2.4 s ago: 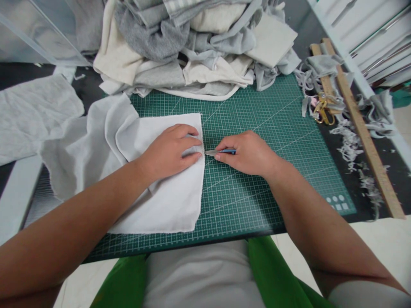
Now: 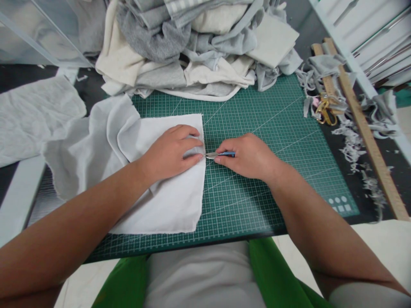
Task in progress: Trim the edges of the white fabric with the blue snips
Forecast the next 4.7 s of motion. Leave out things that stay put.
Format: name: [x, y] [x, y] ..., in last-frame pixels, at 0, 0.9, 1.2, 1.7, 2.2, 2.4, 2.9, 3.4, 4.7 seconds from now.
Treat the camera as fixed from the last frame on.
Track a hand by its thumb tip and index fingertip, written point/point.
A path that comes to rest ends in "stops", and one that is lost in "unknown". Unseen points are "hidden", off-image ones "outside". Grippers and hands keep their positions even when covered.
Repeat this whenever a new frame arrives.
left hand: [201, 155]/[204, 147] [201, 155]/[204, 147] [201, 154]/[204, 147] [201, 154]/[203, 148] [201, 155]/[204, 147] [201, 156]/[203, 149] [202, 164]/[204, 156] [202, 164]/[203, 157] [203, 172]/[204, 154]
right hand: [215, 157]/[217, 158] [215, 159]/[218, 159] [215, 160]/[217, 160] [214, 159]/[219, 161] [216, 163]/[218, 160] [215, 164]/[218, 161] [215, 165]/[217, 162] [215, 163]/[217, 165] [216, 167]/[218, 166]

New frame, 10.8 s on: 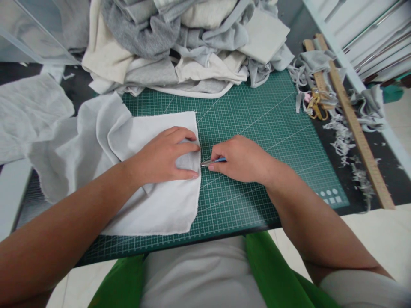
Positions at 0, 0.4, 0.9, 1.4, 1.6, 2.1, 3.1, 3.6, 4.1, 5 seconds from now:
blue thread snips: [214, 162] [215, 161] [216, 147] [211, 147] [210, 147] [208, 151] [208, 150] [206, 151] [213, 147] [209, 153]
white fabric piece: [123, 160] [123, 160] [116, 152] [117, 155] stops
left hand: [197, 175]/[199, 153] [196, 174]/[199, 153] [190, 156]/[191, 135] [191, 156]/[192, 142] [192, 156]/[192, 142] [193, 158]/[194, 144] stops
right hand: [208, 165]/[214, 165] [210, 164]/[215, 165] [208, 152]/[212, 148] [206, 150]/[209, 147] [206, 150]/[209, 145] [203, 154]/[207, 151] [203, 152]/[207, 151] [203, 151]/[209, 152] [207, 148]/[211, 149] [204, 155]/[209, 154]

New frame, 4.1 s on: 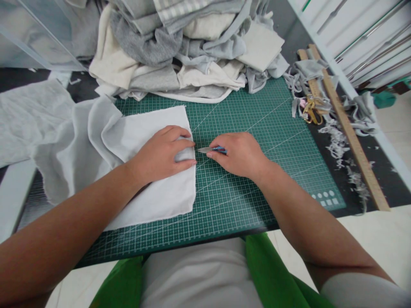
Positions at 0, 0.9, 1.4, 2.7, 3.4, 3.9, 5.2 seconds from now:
blue thread snips: [213, 150] [209, 156] [208, 156] [208, 159] stops
right hand: [207, 151]/[211, 151] [204, 158]/[209, 157] stops

